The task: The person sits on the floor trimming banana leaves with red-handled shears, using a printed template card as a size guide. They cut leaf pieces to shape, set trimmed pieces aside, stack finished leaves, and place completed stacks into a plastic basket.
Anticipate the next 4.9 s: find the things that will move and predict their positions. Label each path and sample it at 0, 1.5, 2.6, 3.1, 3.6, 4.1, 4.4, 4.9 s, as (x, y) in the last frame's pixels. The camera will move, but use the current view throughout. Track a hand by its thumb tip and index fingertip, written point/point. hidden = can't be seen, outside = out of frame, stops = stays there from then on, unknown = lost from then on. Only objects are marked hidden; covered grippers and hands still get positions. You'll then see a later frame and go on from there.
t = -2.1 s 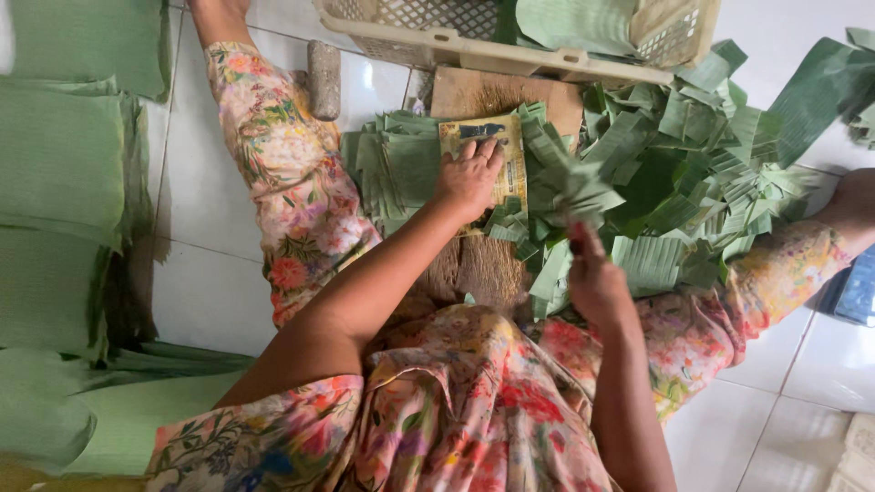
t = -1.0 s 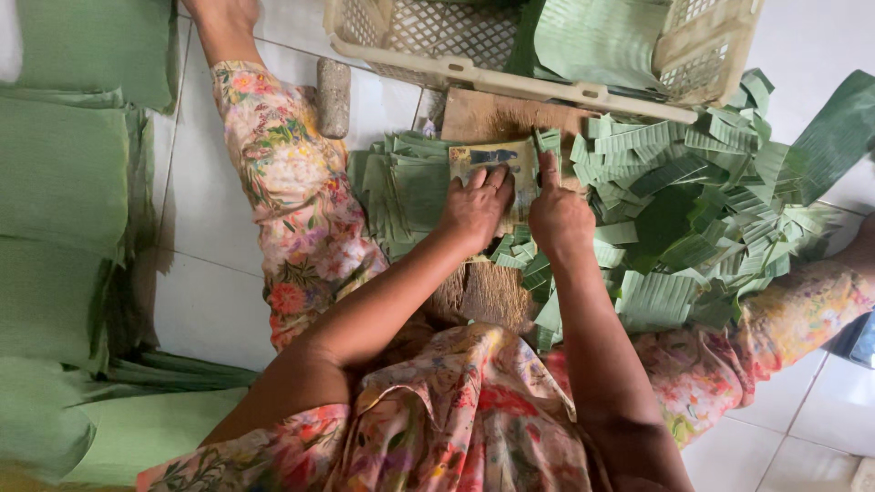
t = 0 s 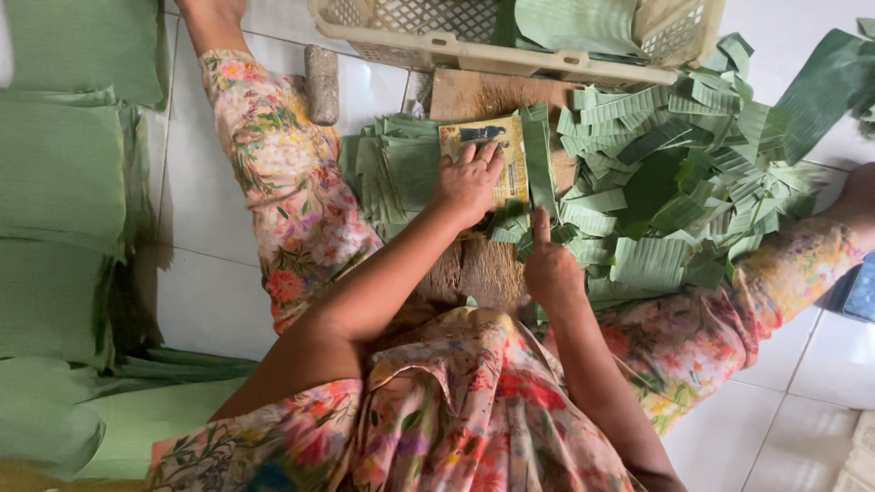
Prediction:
yellow printed template card: (485, 167) (480, 170) (482, 172) (479, 174) (479, 173) (478, 172) (470, 171) (462, 175)
red-handled shears: (533, 212) (522, 150) (574, 222) (581, 204) (579, 235) (544, 258) (554, 251) (569, 239)
stack of banana leaf pieces: (414, 169) (408, 175) (408, 167) (402, 169) (398, 165) (398, 161) (398, 153) (401, 170)
pile of banana leaf offcuts: (663, 178) (663, 178) (663, 178) (674, 172) (681, 177) stops
left hand: (491, 202)/(497, 158) (481, 214)/(488, 155) (486, 206)/(491, 149) (481, 207)/(483, 152) (463, 197)/(485, 157) (465, 170)/(497, 142) (480, 188)/(505, 173) (471, 191)/(500, 171)
right hand: (539, 260)/(550, 209) (530, 180)/(534, 134) (567, 260)/(588, 221) (584, 228)/(594, 190) (568, 240)/(567, 231) (530, 266)/(528, 255) (540, 255)/(545, 242) (553, 244)/(561, 226)

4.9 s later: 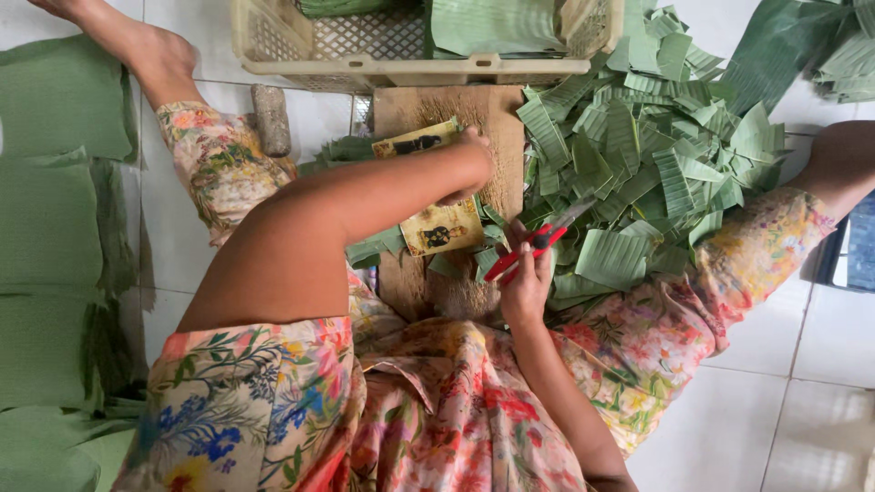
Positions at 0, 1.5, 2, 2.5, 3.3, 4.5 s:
yellow printed template card: (429, 189) (412, 193) (411, 193) (410, 193) (405, 195) (329, 145)
red-handled shears: (541, 239) (497, 230) (500, 229) (493, 235) (519, 227) (703, 238)
stack of banana leaf pieces: (369, 191) (356, 195) (354, 196) (356, 197) (354, 197) (445, 142)
left hand: (440, 203)/(468, 181) (453, 190)/(458, 186) (448, 192)/(458, 187) (441, 193)/(461, 187) (417, 208)/(446, 185) (298, 170)/(283, 124)
right hand: (526, 246)/(533, 227) (498, 254)/(510, 251) (501, 255)/(512, 253) (496, 259)/(507, 250) (495, 236)/(506, 221) (666, 246)/(689, 238)

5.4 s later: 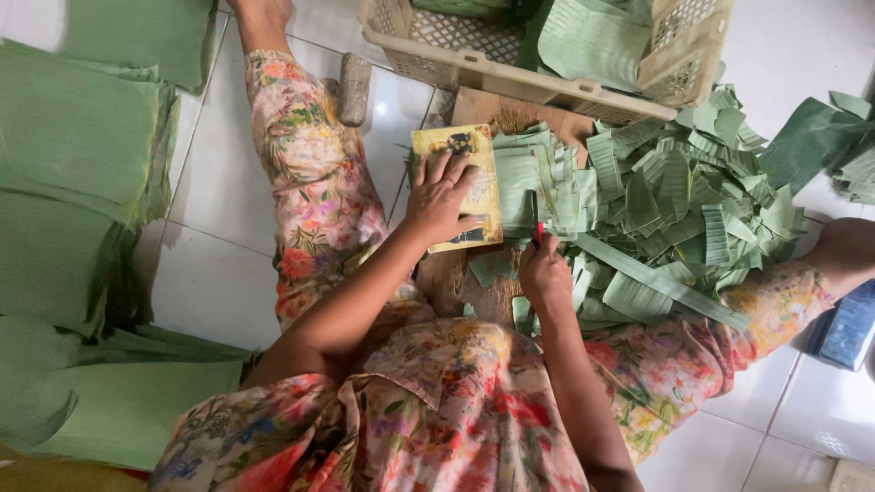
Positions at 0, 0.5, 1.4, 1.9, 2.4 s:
yellow printed template card: (457, 187) (482, 195) stops
red-handled shears: (537, 228) (550, 230) (534, 173) (535, 208) (533, 285)
stack of banana leaf pieces: (513, 184) (511, 189) (488, 196) (483, 196) (471, 195)
left hand: (476, 223)/(472, 168) (496, 228)/(499, 176) (503, 235)/(505, 175) (500, 225)/(509, 172) (500, 228)/(505, 175)
right hand: (529, 245)/(545, 243) (538, 246)/(554, 239) (530, 189)/(545, 184) (530, 227)/(547, 223) (525, 305)/(542, 302)

